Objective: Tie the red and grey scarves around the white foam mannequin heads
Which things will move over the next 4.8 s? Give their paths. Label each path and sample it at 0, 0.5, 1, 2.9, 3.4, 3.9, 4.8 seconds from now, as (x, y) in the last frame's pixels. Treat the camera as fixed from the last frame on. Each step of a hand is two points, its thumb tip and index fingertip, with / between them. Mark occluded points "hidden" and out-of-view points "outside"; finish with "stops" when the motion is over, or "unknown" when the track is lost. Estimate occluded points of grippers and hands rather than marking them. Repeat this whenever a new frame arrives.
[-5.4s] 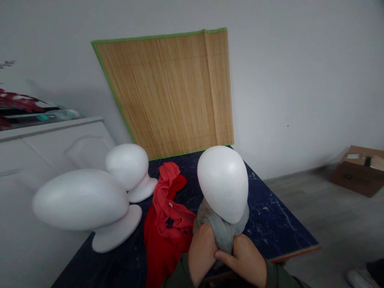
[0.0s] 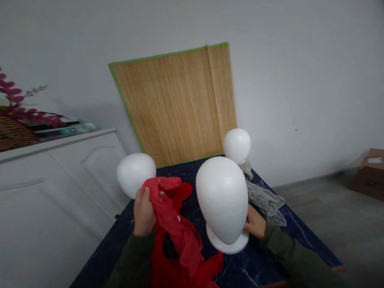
coral red sheer scarf: (173, 220) (194, 250) (231, 275) hidden hidden (195, 148) (210, 243)
right hand: (240, 227)/(234, 203) (219, 287)/(204, 270) outside/(241, 266) unknown

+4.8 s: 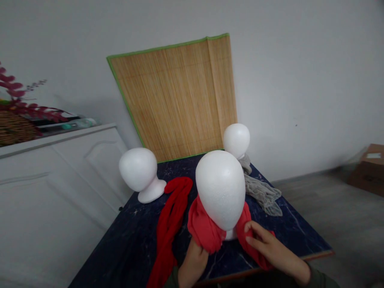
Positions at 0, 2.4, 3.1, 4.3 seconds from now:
coral red sheer scarf: (209, 230) (223, 240) (223, 233) hidden
right hand: (247, 238)/(245, 236) (236, 245)/(228, 232) (241, 226)/(239, 220) unknown

